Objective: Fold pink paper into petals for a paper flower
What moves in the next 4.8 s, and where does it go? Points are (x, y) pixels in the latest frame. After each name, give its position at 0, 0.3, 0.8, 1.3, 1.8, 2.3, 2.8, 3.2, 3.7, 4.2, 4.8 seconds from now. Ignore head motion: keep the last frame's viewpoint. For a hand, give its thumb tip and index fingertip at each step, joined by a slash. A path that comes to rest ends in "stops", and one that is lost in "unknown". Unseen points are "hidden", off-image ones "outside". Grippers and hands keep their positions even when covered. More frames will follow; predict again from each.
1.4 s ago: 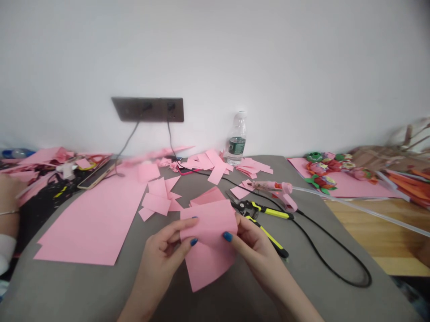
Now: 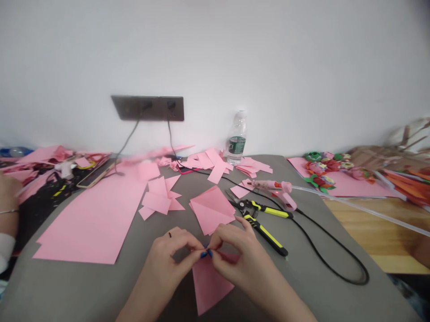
pink paper sheet: (211, 281) (206, 276) (222, 280) (209, 262) (240, 243) (219, 258) (210, 262) (227, 285) (233, 302) (233, 302) (233, 307)
left hand: (199, 247)/(201, 258) (183, 244)/(182, 256) (197, 251)/(200, 267) (179, 244)/(179, 262) (174, 243)/(179, 254) (203, 236)/(203, 243) (198, 240)/(197, 249) (184, 235)/(200, 248) (216, 262)/(201, 275) (213, 256)/(204, 278) (215, 273)/(199, 290)
right hand: (220, 252)/(216, 256) (244, 238)/(244, 242) (216, 237)/(215, 246) (246, 216)/(245, 223) (245, 215)/(248, 231) (227, 227)/(226, 237) (222, 226)/(219, 238) (217, 249)/(230, 254) (210, 274)/(222, 282) (208, 273)/(211, 281) (206, 284)/(219, 295)

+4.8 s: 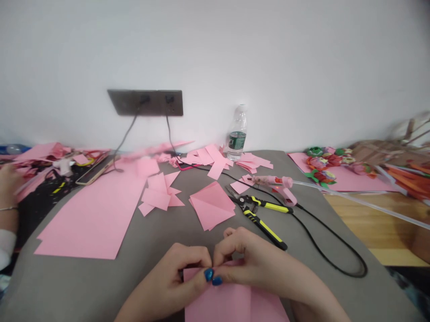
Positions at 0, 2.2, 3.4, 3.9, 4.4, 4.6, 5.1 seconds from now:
pink paper sheet: (232, 301) (242, 226) (215, 210) (212, 207) (215, 197) stops
pink paper strip: hidden (155, 235) (170, 230) (171, 232) (188, 229) (214, 166) (223, 169)
left hand: (215, 268)/(199, 284) (151, 212)/(155, 214) (164, 217)/(164, 218) (165, 217)/(165, 221) (172, 219)/(176, 214) (167, 210)/(161, 189) (147, 210)/(148, 187)
right hand: (205, 279)/(219, 289) (256, 200)/(255, 215) (232, 203)/(229, 205) (228, 207)/(229, 202) (198, 227)/(201, 236) (216, 172)/(215, 169) (204, 203)/(201, 189)

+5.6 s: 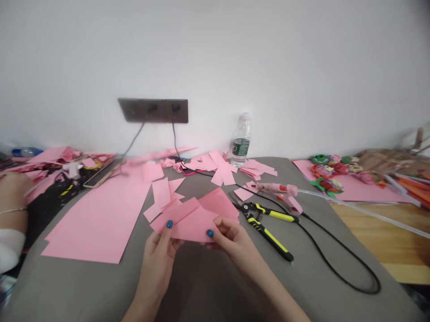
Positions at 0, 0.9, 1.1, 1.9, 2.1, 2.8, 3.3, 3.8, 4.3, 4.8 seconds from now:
pink paper sheet: (189, 222) (213, 239) (211, 237) (219, 260) (216, 253) (218, 263) (222, 268) (216, 276) (201, 264) (212, 275)
left hand: (174, 221)/(182, 213) (198, 230)/(190, 216) (199, 234)/(192, 218) (198, 239)/(200, 230) (200, 241)/(201, 231) (195, 239)/(199, 240) (196, 244)/(195, 232) (202, 245)/(210, 245) (181, 243)/(189, 246) (185, 240)/(190, 247)
right hand: (207, 228)/(210, 233) (219, 231)/(213, 235) (212, 241)/(212, 236) (224, 231)/(220, 214) (222, 234)/(216, 231) (230, 228)/(243, 237) (232, 225)/(230, 218) (216, 242)/(215, 250) (237, 239)/(233, 241) (221, 240)/(219, 247)

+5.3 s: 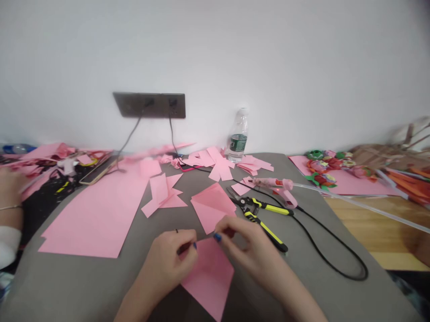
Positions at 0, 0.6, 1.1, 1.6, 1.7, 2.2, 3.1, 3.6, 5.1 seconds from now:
pink paper sheet: (210, 275) (213, 284) (240, 260) (221, 266) (217, 254) (212, 244) (217, 273) (214, 271) (212, 257)
left hand: (187, 248)/(181, 256) (192, 252)/(187, 265) (173, 232)/(167, 251) (206, 242)/(207, 262) (198, 235)/(208, 237) (205, 251)/(198, 212) (190, 230)/(199, 231) (197, 241)/(199, 250) (181, 229)/(171, 250)
right hand: (225, 235)/(221, 240) (209, 244)/(207, 248) (242, 218)/(245, 228) (217, 237)/(219, 232) (219, 236)/(233, 232) (213, 235)/(224, 247) (235, 237)/(219, 250) (216, 240)/(208, 241) (223, 239)/(216, 223)

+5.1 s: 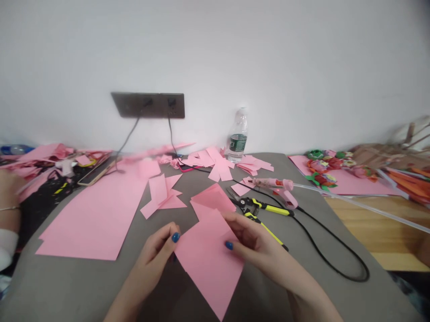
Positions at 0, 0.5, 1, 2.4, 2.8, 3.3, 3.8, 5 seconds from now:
pink paper sheet: (211, 259) (217, 268) (221, 266) (225, 272) (215, 256) (213, 252) (220, 255) (232, 231)
pink paper strip: hidden hidden hidden hidden hidden hidden (181, 251) (186, 235)
left hand: (179, 231)/(170, 252) (209, 266)/(204, 221) unknown
right hand: (223, 241)/(215, 225) (221, 239)/(224, 248) (222, 235)/(214, 235) (223, 240)/(224, 234) (224, 223)/(219, 220) (224, 218)/(216, 223) (226, 219)/(232, 232) (237, 209)/(228, 213)

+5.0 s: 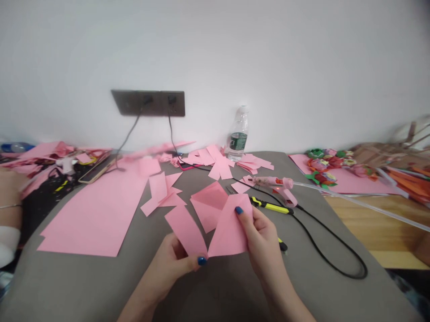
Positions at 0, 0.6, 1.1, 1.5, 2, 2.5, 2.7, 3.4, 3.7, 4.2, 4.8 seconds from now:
pink paper sheet: (232, 228) (245, 216) (235, 214) (214, 206) (213, 209) (215, 189) stops
pink paper strip: (186, 232) (173, 231) (168, 229) (167, 229) (172, 231) (212, 210) (227, 162) (222, 168) stops
pink paper sheet: (171, 199) (171, 199) (171, 199) (171, 199) (171, 199) (171, 199) (166, 196) (197, 210) (200, 217) (214, 229) (214, 239)
left hand: (209, 253)/(198, 250) (195, 246)/(189, 254) (183, 241)/(174, 250) (184, 241)/(174, 249) (187, 237)/(182, 249) (197, 235)/(199, 239) (168, 202)/(164, 190) (167, 194)/(171, 194) (177, 199)/(174, 191) (190, 209)/(188, 197) (198, 226)/(188, 194)
right hand: (236, 206)/(228, 211) (251, 200)/(245, 201) (238, 197)/(243, 186) (233, 209)/(234, 210) (234, 209)/(235, 211) (212, 206)/(210, 210) (228, 165)/(226, 159) (211, 197)/(211, 181) (207, 210)/(210, 218) (210, 218)/(231, 229) (223, 208)/(231, 227)

